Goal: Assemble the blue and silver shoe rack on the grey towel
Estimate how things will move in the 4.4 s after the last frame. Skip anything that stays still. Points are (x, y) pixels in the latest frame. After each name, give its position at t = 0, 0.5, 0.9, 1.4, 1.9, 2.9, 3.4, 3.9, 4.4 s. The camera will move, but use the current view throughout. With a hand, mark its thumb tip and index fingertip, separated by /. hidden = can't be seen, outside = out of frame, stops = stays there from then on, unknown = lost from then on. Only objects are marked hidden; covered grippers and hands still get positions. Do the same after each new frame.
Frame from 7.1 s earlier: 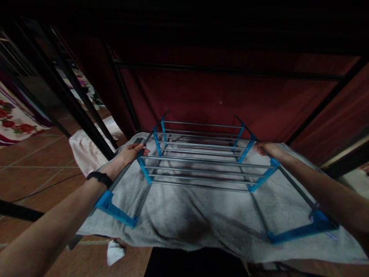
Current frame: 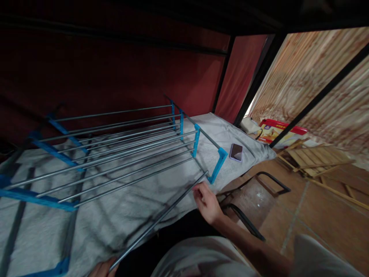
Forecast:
blue and silver shoe rack: (135, 152) (135, 152) (135, 152) (135, 152) (137, 163) (138, 165) (140, 157) stops
silver metal rod: (159, 220) (153, 231) (152, 230) (141, 231) (158, 218) (157, 215) (149, 222) stops
right hand: (198, 194)/(194, 194) (192, 193)/(191, 194) (191, 192)/(191, 197) (207, 192)/(207, 193) (216, 185)/(215, 180) (214, 182)/(213, 179) (215, 185)/(210, 179) stops

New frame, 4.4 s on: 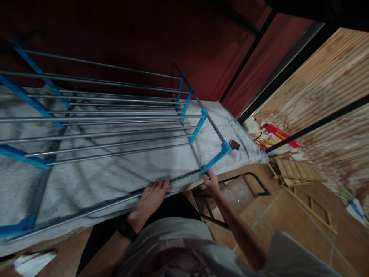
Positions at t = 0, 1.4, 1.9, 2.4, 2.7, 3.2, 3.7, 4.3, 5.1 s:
blue and silver shoe rack: (131, 127) (130, 126) (128, 127) (123, 133) (123, 133) (121, 139) (120, 140) (120, 138) (123, 138)
silver metal rod: (130, 197) (130, 196) (135, 195) (141, 194) (135, 200) (140, 197) (140, 197) (143, 196) (143, 196)
left hand: (166, 187)/(168, 185) (167, 187)/(168, 185) (161, 190)/(165, 186) (161, 194)/(163, 187) (94, 222)/(98, 213) (18, 238)/(19, 230) (15, 239)/(23, 232) (21, 240)/(27, 231) (24, 238)/(31, 224)
right hand: (204, 175)/(201, 169) (204, 177)/(200, 169) (203, 177)/(201, 170) (206, 180)/(209, 173) (175, 197)/(168, 193) (65, 229)/(53, 227) (54, 233)/(35, 237) (44, 235)/(30, 235) (43, 233)/(41, 233)

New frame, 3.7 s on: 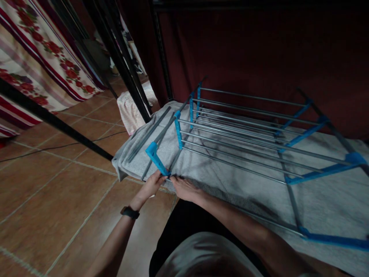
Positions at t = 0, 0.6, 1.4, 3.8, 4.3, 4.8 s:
silver metal rod: (222, 201) (223, 201) (224, 202) (215, 192) (215, 192) (220, 194)
right hand: (177, 186)/(170, 181) (173, 183)/(169, 179) (174, 182)/(171, 181) (216, 198)/(218, 196) (216, 198)/(218, 196) (228, 204)/(230, 200)

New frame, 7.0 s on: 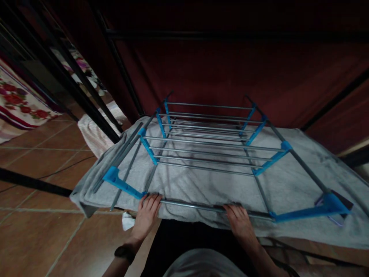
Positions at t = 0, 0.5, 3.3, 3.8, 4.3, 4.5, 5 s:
silver metal rod: (202, 207) (203, 206) (210, 203) stops
right hand: (230, 215)/(224, 208) (234, 213)/(231, 210) (290, 219)/(288, 219) (289, 222)/(288, 219) (262, 220)/(255, 217) (257, 191)/(256, 182) (258, 183)/(257, 175)

